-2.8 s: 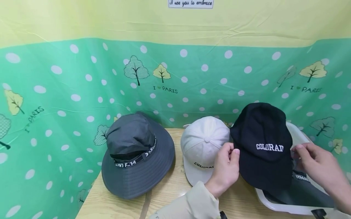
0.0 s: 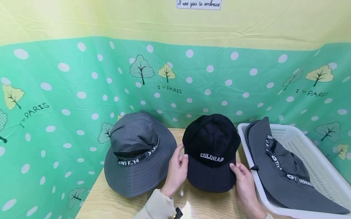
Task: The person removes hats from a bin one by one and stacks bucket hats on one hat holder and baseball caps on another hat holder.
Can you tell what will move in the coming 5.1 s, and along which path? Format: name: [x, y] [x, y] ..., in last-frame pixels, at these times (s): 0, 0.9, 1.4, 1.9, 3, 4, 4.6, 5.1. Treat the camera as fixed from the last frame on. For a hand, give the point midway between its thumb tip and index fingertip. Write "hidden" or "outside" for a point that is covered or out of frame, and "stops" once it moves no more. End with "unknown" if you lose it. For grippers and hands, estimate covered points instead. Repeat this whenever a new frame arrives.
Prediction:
left hand: [184, 150] [185, 161] [186, 164] [186, 164] [195, 172] [243, 187] [259, 193] [260, 192]
right hand: [231, 167] [229, 170] [227, 171] [227, 171] [228, 182] [253, 155] [256, 148] [252, 153]

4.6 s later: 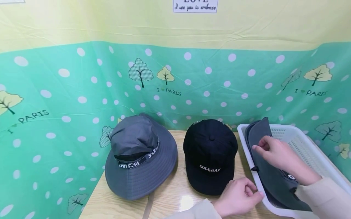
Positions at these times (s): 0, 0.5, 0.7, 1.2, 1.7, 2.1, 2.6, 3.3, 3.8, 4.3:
gray bucket hat with lettered band: [282, 176] [282, 176] [282, 176] [280, 174] [282, 173] [282, 172] [283, 172] [282, 172] [280, 172] [287, 168]
right hand: [255, 149] [252, 154] [252, 155] [255, 155] [260, 150] [261, 149] [259, 155] [257, 150] [256, 154] [262, 153]

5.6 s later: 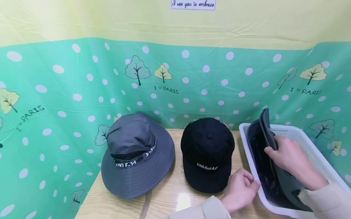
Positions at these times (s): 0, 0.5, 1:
gray bucket hat with lettered band: [285, 167] [277, 157] [276, 159]
left hand: [258, 183] [278, 175] [272, 172]
right hand: [270, 149] [270, 154] [270, 156]

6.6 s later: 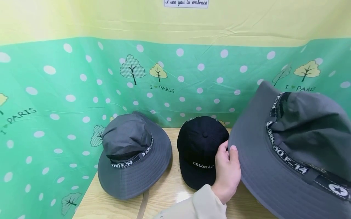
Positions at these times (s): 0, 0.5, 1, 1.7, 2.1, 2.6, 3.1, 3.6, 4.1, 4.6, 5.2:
gray bucket hat with lettered band: [296, 149] [281, 145] [240, 147] [204, 151] [186, 155] [168, 158] [147, 155] [130, 153] [126, 152] [127, 145] [129, 143]
left hand: [234, 143] [218, 141] [187, 137] [151, 140] [131, 147] [112, 150] [96, 149] [87, 150] [84, 152] [89, 150] [91, 156]

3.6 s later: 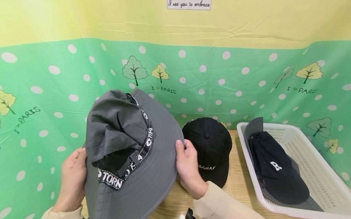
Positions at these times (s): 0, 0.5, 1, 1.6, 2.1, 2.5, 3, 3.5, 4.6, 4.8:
gray bucket hat with lettered band: [129, 153] [125, 152] [127, 145] [129, 143] [131, 153] [131, 156] stops
left hand: [86, 149] [84, 151] [88, 149] [90, 156] [94, 160] [97, 160] [99, 161] [100, 162] stops
right hand: [173, 143] [163, 141] [161, 137] [163, 138] [164, 145] [163, 150] stops

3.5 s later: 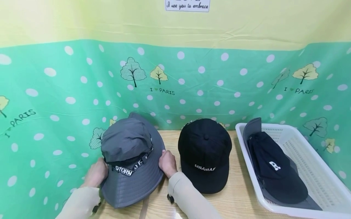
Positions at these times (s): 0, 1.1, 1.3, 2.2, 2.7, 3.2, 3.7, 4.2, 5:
left hand: [98, 165] [99, 166] [100, 165] [96, 169] [111, 175] [148, 186] [174, 189] [190, 190] [215, 194]
right hand: [160, 155] [161, 155] [161, 154] [166, 171] [161, 187] [173, 197] [193, 193] [227, 169] [254, 148]

